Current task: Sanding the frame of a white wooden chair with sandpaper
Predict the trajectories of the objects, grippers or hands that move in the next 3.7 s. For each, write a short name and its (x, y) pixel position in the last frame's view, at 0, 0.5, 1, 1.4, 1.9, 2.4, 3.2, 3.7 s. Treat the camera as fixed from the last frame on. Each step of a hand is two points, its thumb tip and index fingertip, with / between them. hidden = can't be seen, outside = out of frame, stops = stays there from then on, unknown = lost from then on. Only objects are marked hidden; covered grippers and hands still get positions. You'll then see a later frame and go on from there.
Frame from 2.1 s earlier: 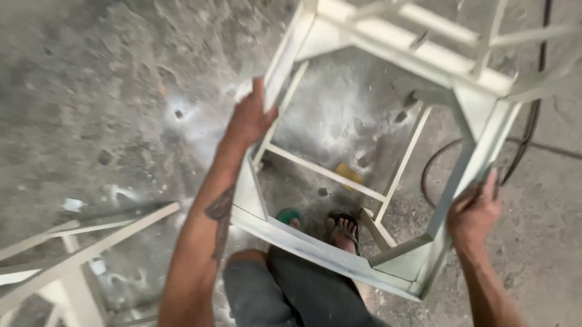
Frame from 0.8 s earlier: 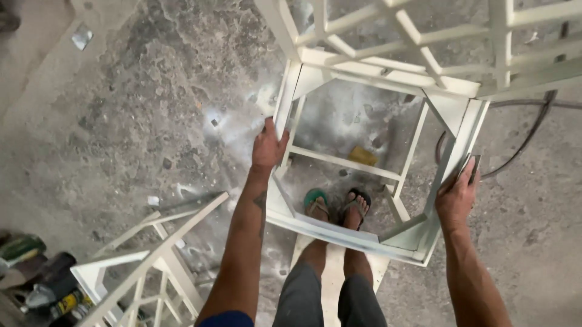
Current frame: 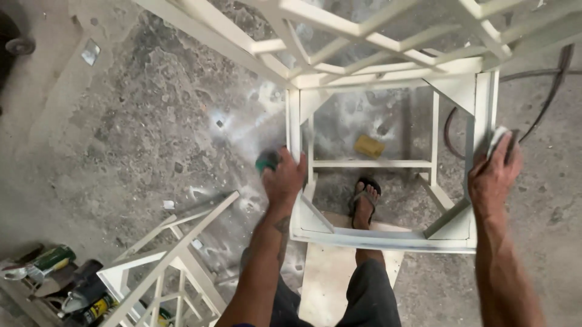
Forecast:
white wooden lattice-back chair: (384, 74) (386, 66) (386, 66) (386, 66) (386, 66) (386, 66) (394, 62) (397, 57)
gray piece of sandpaper: (499, 140) (332, 210) (286, 301) (314, 324) (223, 317) outside hidden outside
left hand: (303, 155)/(289, 157) (291, 186)/(288, 159) (284, 281)/(292, 267) outside/(295, 311) (224, 283)/(182, 284) unknown
right hand: (488, 150)/(510, 130) (328, 226)/(338, 209) outside/(274, 325) outside outside outside unknown

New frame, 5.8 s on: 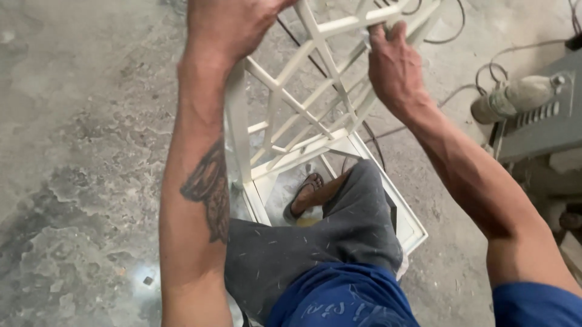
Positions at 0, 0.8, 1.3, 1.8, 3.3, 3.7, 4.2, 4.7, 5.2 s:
gray piece of sandpaper: (375, 33) (366, 30) (366, 35) (361, 37) (361, 38) (353, 48) (358, 44) (370, 88) (387, 128)
left hand: (276, 1)/outside (239, 71)/(220, 69) unknown
right hand: (378, 40)/(373, 22) (376, 33)/(371, 30) (379, 37)/(371, 24) (371, 37)/(367, 25) (365, 42)/(366, 24) (361, 48)/(360, 30) (370, 45)/(367, 29) (374, 96)/(372, 76) (381, 129)/(383, 129)

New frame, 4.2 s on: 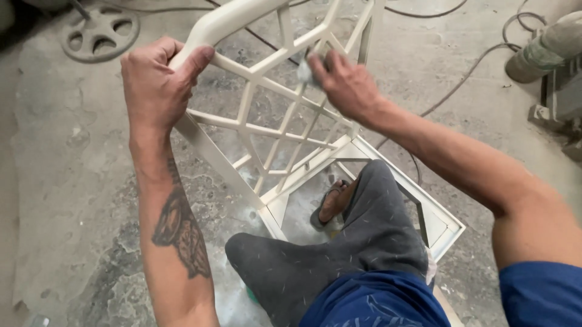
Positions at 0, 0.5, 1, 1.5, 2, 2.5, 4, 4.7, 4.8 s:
gray piece of sandpaper: (309, 68) (335, 103) (366, 135) (333, 102) (325, 81) (325, 58) (325, 54) (328, 54) (327, 65)
left hand: (211, 45)/(195, 70) (287, 104)/(278, 89) (340, 72)/(318, 48) (320, 98)/(319, 88) (312, 83)/(309, 73) (336, 84)/(317, 46) (332, 74)/(315, 39) (334, 71)/(315, 42) (335, 78)/(313, 49)
right hand: (320, 66)/(314, 53) (342, 109)/(332, 92) (360, 137)/(362, 137) (327, 106)/(336, 112) (319, 76)/(327, 92) (321, 53)/(323, 76) (334, 49)/(332, 72) (333, 51)/(334, 75) (333, 58)/(334, 82)

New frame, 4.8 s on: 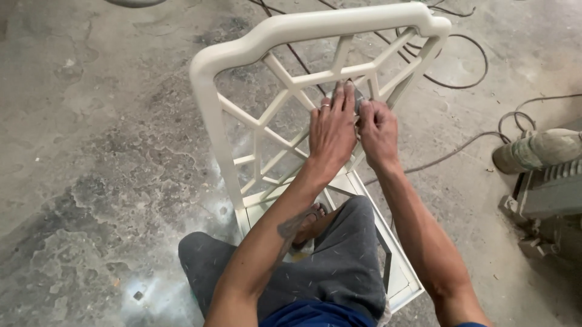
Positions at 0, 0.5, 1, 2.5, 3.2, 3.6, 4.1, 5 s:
gray piece of sandpaper: (358, 102) (361, 89) (353, 99) (349, 130) (377, 58) (375, 59) (386, 101) (382, 75)
left hand: (360, 116)/(350, 82) (362, 107)/(354, 76) (360, 115)/(346, 85) (338, 128)/(340, 118) outside/(308, 11) outside/(305, 23) outside/(307, 27) outside/(307, 21)
right hand: (366, 98)/(359, 119) (371, 92)/(364, 115) (361, 102)/(355, 124) (354, 147)/(378, 128) (368, 73)/(369, 54) (366, 75)/(365, 63) (377, 112)/(374, 126) (374, 93)/(370, 103)

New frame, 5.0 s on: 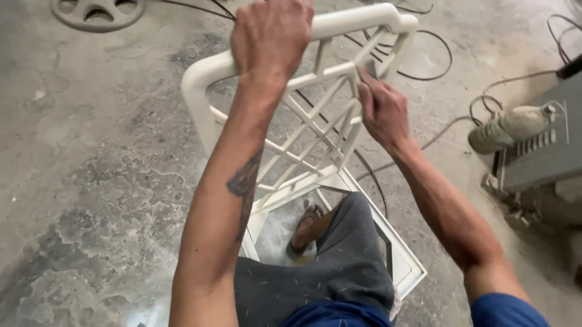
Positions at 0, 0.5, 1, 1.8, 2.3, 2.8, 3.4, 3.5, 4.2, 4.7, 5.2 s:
white wooden lattice-back chair: (293, 171) (302, 174) (309, 176) (310, 172) (301, 167) (296, 169) stops
gray piece of sandpaper: (367, 71) (366, 57) (363, 52) (373, 44) (380, 38) (366, 132) (359, 107) (359, 97) (362, 64) stops
right hand: (362, 89)/(359, 99) (358, 68)/(356, 62) (360, 63)/(356, 56) (361, 64)/(363, 57) (369, 57)/(370, 50) (370, 121)/(364, 136) (347, 122)/(351, 108) (353, 111)/(354, 86) (357, 72)/(358, 63) (363, 68)/(359, 62) (360, 82)/(359, 61)

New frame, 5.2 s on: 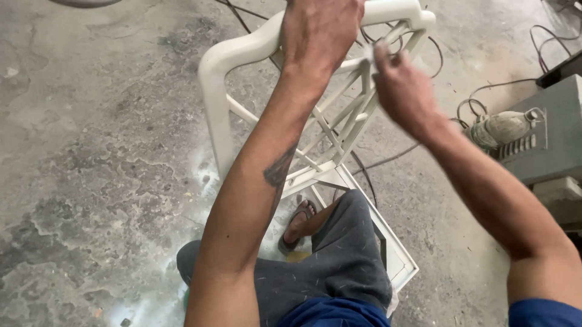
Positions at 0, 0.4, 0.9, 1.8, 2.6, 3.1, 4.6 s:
gray piece of sandpaper: (375, 55) (371, 60) (390, 30) (399, 119) (384, 149) (408, 50) (417, 46)
right hand: (375, 75)/(375, 53) (381, 69)/(377, 49) (404, 42)/(398, 23) (396, 127)/(390, 135) (382, 151)/(374, 156) (414, 51)/(405, 44) (414, 53)/(408, 39)

